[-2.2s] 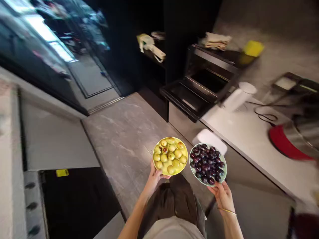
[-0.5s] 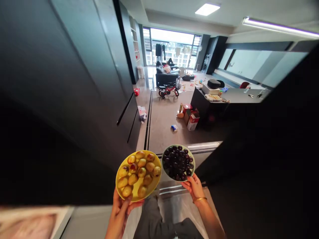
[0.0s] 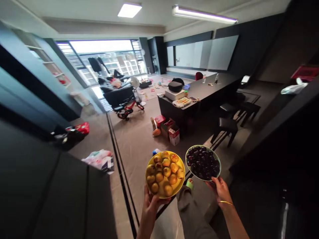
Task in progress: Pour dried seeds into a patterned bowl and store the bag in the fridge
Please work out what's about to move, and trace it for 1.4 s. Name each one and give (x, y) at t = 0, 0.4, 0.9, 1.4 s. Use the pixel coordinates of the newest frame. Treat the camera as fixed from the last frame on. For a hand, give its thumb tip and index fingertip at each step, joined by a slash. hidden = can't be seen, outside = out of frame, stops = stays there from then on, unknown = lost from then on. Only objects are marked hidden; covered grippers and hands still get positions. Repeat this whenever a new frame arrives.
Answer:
yellow plate of yellow-green fruit: (165, 174) (191, 111) (199, 88) (201, 82)
pale green plate of dark grapes: (231, 171) (217, 112) (215, 87) (209, 81)
left hand: (159, 192)/(148, 181) (189, 113)/(182, 113) (198, 89)/(193, 89) (202, 83)/(198, 84)

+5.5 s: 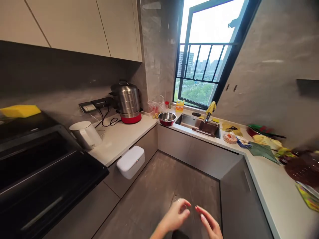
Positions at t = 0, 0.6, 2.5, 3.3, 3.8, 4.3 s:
steel mixing bowl with red outside: (167, 119) (168, 109) (180, 108) (174, 107) stops
left hand: (187, 213)/(189, 208) (161, 116)/(161, 118) (175, 110)/(175, 113) (151, 98)/(152, 101) (157, 104)/(154, 103) (158, 103)/(159, 103)
right hand: (196, 198)/(192, 194) (181, 122)/(180, 123) (185, 113)/(185, 114) (162, 95)/(161, 98) (159, 101)/(158, 101) (160, 99)/(160, 101)

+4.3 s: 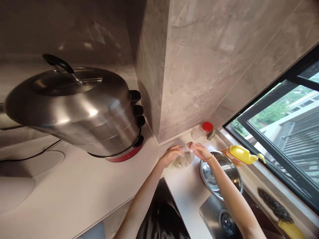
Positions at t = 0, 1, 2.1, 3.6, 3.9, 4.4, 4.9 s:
left hand: (182, 152)/(184, 151) (155, 148)/(156, 147) (175, 164)/(173, 157) unknown
right hand: (192, 144)/(187, 151) (197, 182)/(193, 177) (175, 168)/(175, 156) unknown

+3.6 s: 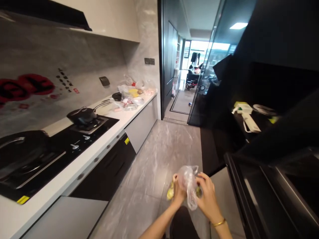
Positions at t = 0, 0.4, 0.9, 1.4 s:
clear plastic bag of yellow-green fruit: (185, 185) (178, 125) (175, 97) (181, 82)
left hand: (190, 173)/(192, 174) (177, 124)/(180, 125) (175, 96)/(176, 96) (182, 79)/(183, 79)
right hand: (194, 191)/(194, 179) (184, 122)/(183, 123) (177, 97)/(176, 95) (182, 83)/(181, 84)

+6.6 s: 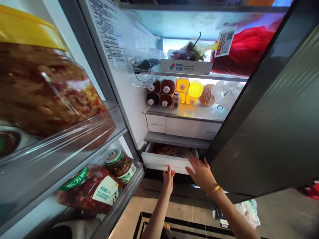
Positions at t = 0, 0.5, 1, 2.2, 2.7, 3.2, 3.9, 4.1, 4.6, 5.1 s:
white fridge drawer: (168, 161) (175, 151) (175, 151) hidden hidden hidden hidden hidden hidden hidden
fridge door with shelves of jars: (60, 133) (60, 133) outside hidden hidden hidden hidden hidden hidden hidden
small white bowl: hidden hidden hidden (29, 138) (29, 138) (29, 138) (26, 138) (20, 138) (42, 139) (54, 137)
right hand: (187, 167)/(186, 160) (190, 213)/(184, 204) unknown

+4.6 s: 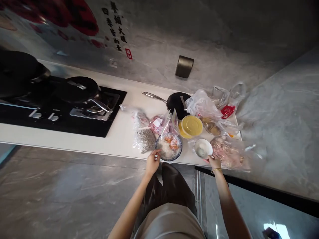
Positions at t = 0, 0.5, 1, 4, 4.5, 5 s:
blue patterned bowl of rice and orange food: (168, 147) (169, 147) (170, 147) (94, 181) (85, 181) (110, 192)
clear plastic food cover: (169, 142) (170, 142) (170, 143) (105, 192) (67, 211) (96, 193)
left hand: (161, 154)/(162, 151) (159, 151)/(159, 154) (157, 154)/(155, 156) (59, 238)/(52, 232) outside (41, 201)/(50, 198)
right hand: (207, 156)/(208, 154) (205, 150)/(203, 152) (180, 151)/(180, 149) (97, 188)/(100, 183) (80, 197)/(85, 185) (114, 198)/(115, 189)

